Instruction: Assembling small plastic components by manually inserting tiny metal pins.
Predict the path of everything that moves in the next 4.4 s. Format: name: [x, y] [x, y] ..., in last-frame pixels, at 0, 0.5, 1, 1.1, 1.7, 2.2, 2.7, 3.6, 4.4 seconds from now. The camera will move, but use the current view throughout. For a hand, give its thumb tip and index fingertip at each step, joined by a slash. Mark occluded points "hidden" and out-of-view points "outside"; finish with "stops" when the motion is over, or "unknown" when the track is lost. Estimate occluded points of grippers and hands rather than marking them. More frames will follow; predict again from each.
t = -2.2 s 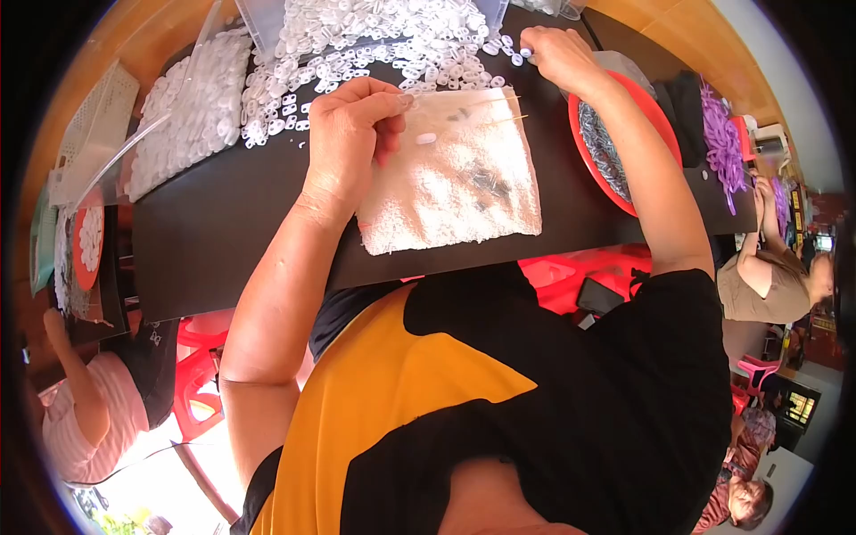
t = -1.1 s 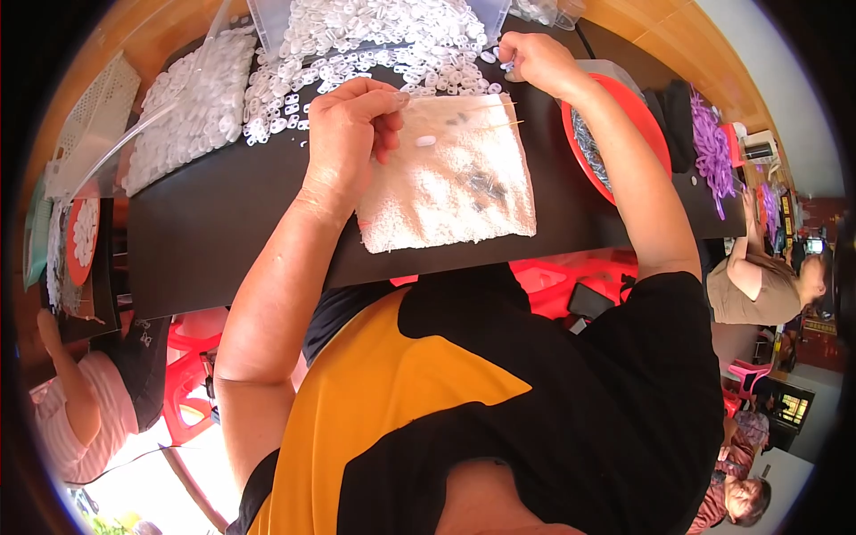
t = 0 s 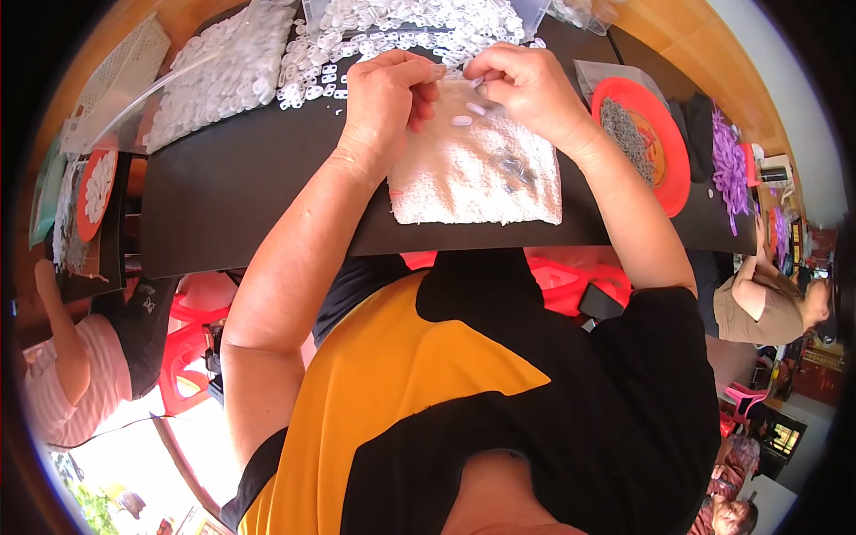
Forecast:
white plastic two-hole base: [443, 71] [442, 70] [436, 68] [437, 68] [450, 72] [447, 72] [448, 72] [462, 79] [463, 80]
white oval plastic cap: [476, 82] [449, 106] [455, 90] [456, 86] [463, 66] [462, 58] [454, 65] [465, 72] [466, 74]
left hand: [437, 67]/[436, 76] [438, 65]/[436, 75] [427, 63]/[428, 73] [426, 63]/[427, 73] [438, 69]/[438, 73] [436, 69]/[435, 74] [439, 73]/[439, 75] [468, 95]/[460, 64] [464, 92]/[462, 67]
right hand: [491, 84]/[477, 75] [496, 76]/[483, 75] [445, 108]/[454, 100] [453, 101]/[455, 96] [470, 71]/[464, 63] [474, 61]/[466, 52] [463, 71]/[455, 59] [480, 66]/[467, 65] [476, 69]/[476, 85]

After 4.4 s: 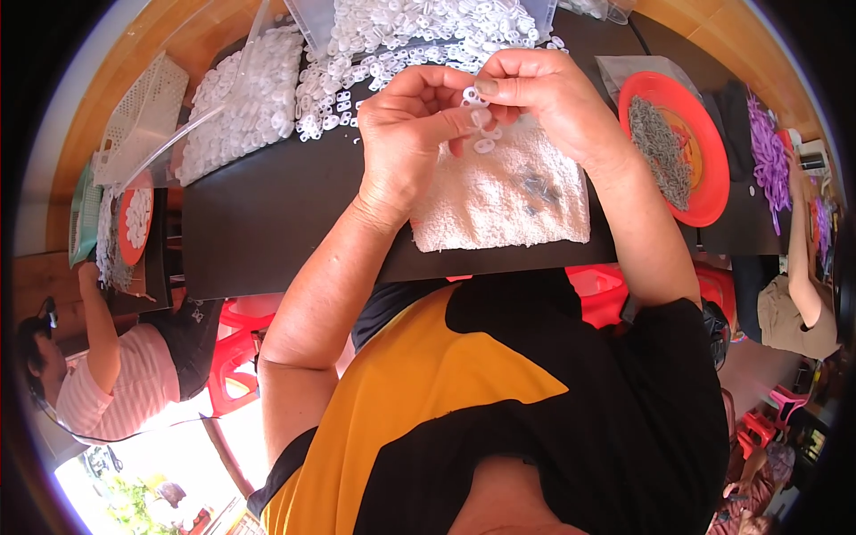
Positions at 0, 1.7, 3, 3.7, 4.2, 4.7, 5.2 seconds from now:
white plastic two-hole base: [473, 98] [468, 119] hidden hidden hidden hidden hidden
white oval plastic cap: [472, 94] [468, 118] hidden hidden hidden hidden hidden
tiny metal pin: hidden hidden hidden [491, 89] [464, 112] [464, 103] [470, 92]
left hand: [476, 111]/[471, 84] [498, 135]/[478, 110] [450, 117]/[445, 110] [499, 175]/[499, 168] [464, 120]/[465, 130] [452, 131]/[450, 124] [462, 158]/[454, 151]
right hand: [484, 85]/[488, 102] [480, 106]/[483, 130] [496, 105]/[494, 102] [514, 75]/[520, 79] [476, 114]/[495, 130] [474, 103]/[483, 120] [492, 93]/[486, 94]

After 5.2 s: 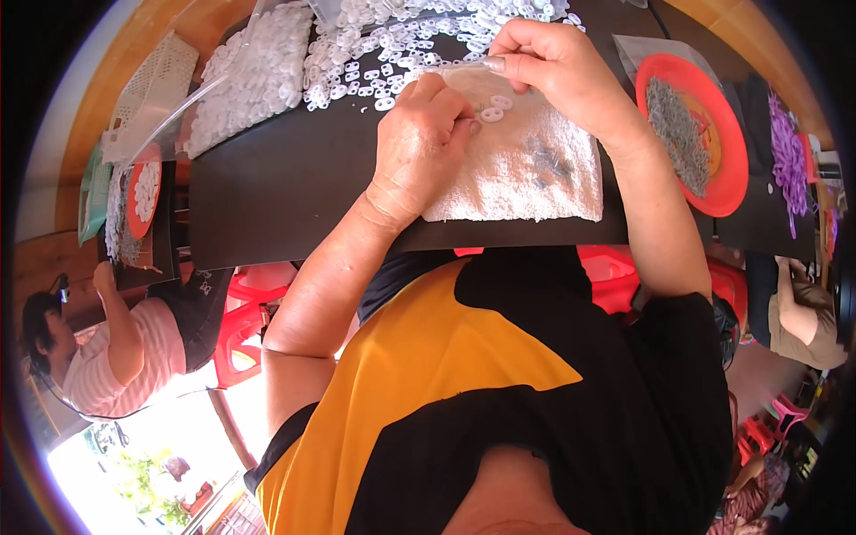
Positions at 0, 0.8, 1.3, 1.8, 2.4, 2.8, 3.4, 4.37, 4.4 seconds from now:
white plastic two-hole base: hidden hidden hidden [402, 66] [484, 62] [473, 58] [470, 61] stops
tiny metal pin: [481, 62] [465, 95] [469, 84] [474, 64] [485, 49] [474, 51] hidden hidden hidden
left hand: [473, 129]/[465, 121] [450, 85]/[459, 98] [369, 88]/[361, 82] [397, 64]/[400, 65] [493, 69]/[483, 58] [469, 59]/[469, 59] [469, 61]/[468, 52] [452, 55]/[457, 52] [453, 55]/[458, 52]
right hand: [504, 64]/[498, 64] [478, 92]/[467, 86] [487, 85]/[481, 81] [487, 71]/[481, 68] [497, 44]/[487, 49] [485, 49]/[480, 50] [490, 43]/[486, 44] [488, 57]/[484, 50] [488, 57]/[484, 50]

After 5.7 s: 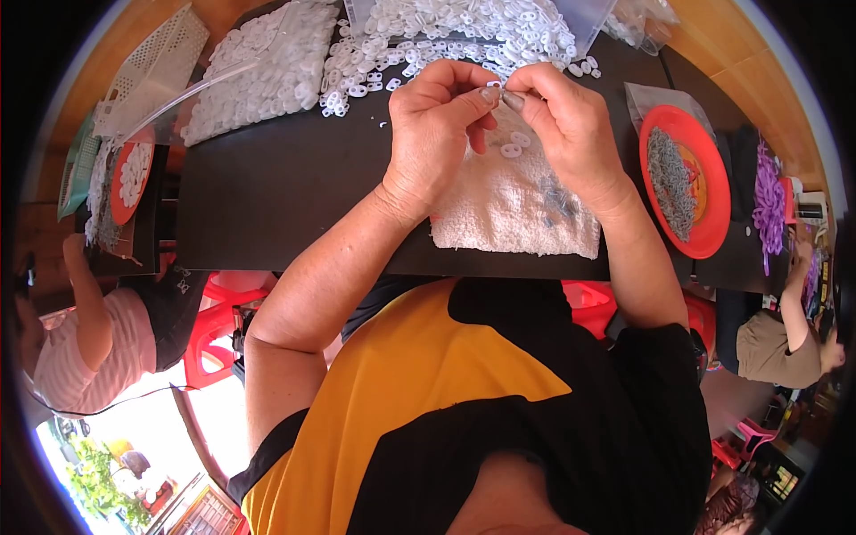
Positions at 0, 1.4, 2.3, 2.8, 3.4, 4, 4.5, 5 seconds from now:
white oval plastic cap: [510, 150] [510, 150] [510, 150] [509, 150] [513, 83] [507, 90] [501, 89] [514, 103]
white plastic two-hole base: [495, 88] [492, 90] [490, 98] [479, 78] [493, 87] [493, 93] [495, 93] [509, 109]
left hand: [493, 90]/[493, 84] [488, 92]/[487, 88] [488, 95]/[486, 94] [468, 78]/[469, 77] [485, 84]/[481, 85] [484, 89]/[480, 89] [488, 93]/[485, 90] [523, 122]/[515, 88]
right hand: [523, 98]/[519, 87] [518, 97]/[509, 88] [499, 91]/[493, 99] [528, 151]/[522, 142] [521, 77]/[508, 83] [516, 79]/[502, 86] [511, 82]/[500, 91] [526, 93]/[524, 115]

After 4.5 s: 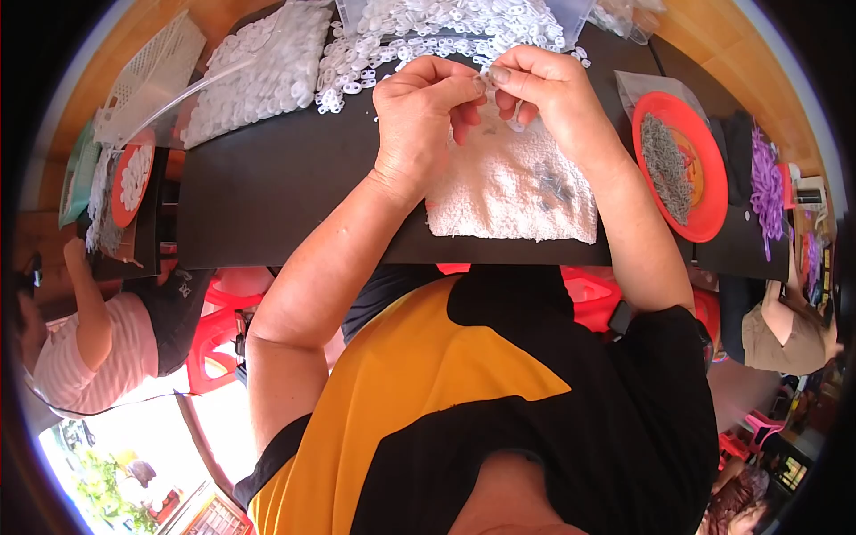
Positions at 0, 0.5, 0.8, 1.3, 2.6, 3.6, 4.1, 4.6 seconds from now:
white oval plastic cap: [488, 79] [502, 91] [500, 92] [506, 101] [507, 101] hidden hidden hidden
white plastic two-hole base: [483, 83] [497, 97] [494, 99] [503, 107] [504, 107] hidden hidden hidden
tiny metal pin: hidden hidden hidden hidden hidden hidden [530, 68] [510, 84]
left hand: [476, 84]/[473, 81] [511, 109]/[502, 77] [511, 118]/[498, 82] [522, 127]/[505, 92] [517, 125]/[501, 92] [233, 10]/[218, 0] [515, 157]/[519, 153] [471, 61]/[478, 80]
right hand: [498, 72]/[488, 82] [512, 80]/[512, 102] [510, 84]/[507, 104] [513, 91]/[511, 114] [518, 89]/[510, 105] [513, 99]/[508, 96] [549, 63]/[550, 61] [502, 86]/[497, 77]

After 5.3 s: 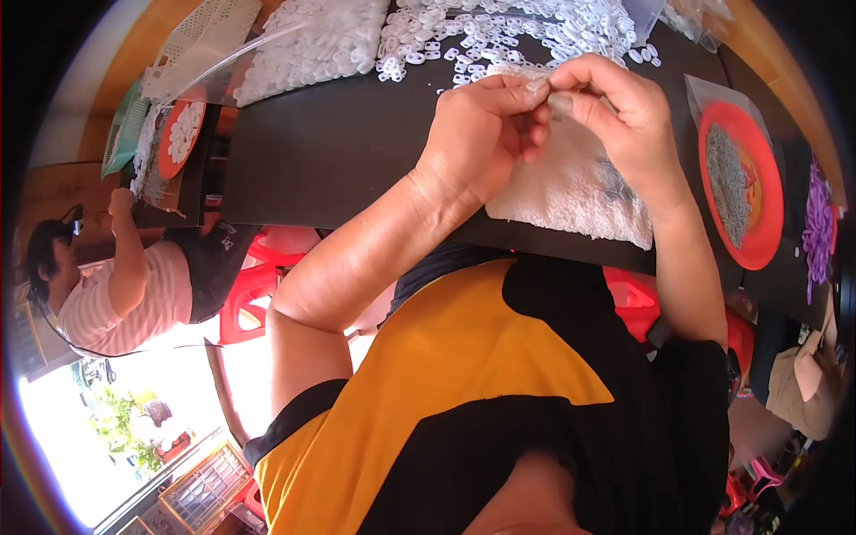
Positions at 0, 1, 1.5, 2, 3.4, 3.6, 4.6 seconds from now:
white plastic two-hole base: hidden hidden [473, 73] [473, 69] [566, 74] [567, 65] [560, 65]
tiny metal pin: [550, 94] [554, 86] [548, 83] [548, 75] [572, 64] hidden hidden
left hand: [533, 82]/[544, 96] [462, 61]/[460, 53] [468, 74]/[468, 63] [467, 69]/[465, 61] [568, 74]/[563, 77] [557, 61]/[562, 71] [551, 63]/[554, 66]
right hand: [570, 95]/[562, 85] [570, 92]/[562, 85] [569, 91]/[560, 84] [565, 84]/[558, 76] [582, 65]/[579, 60] [585, 63]/[583, 59] [582, 72]/[580, 65]

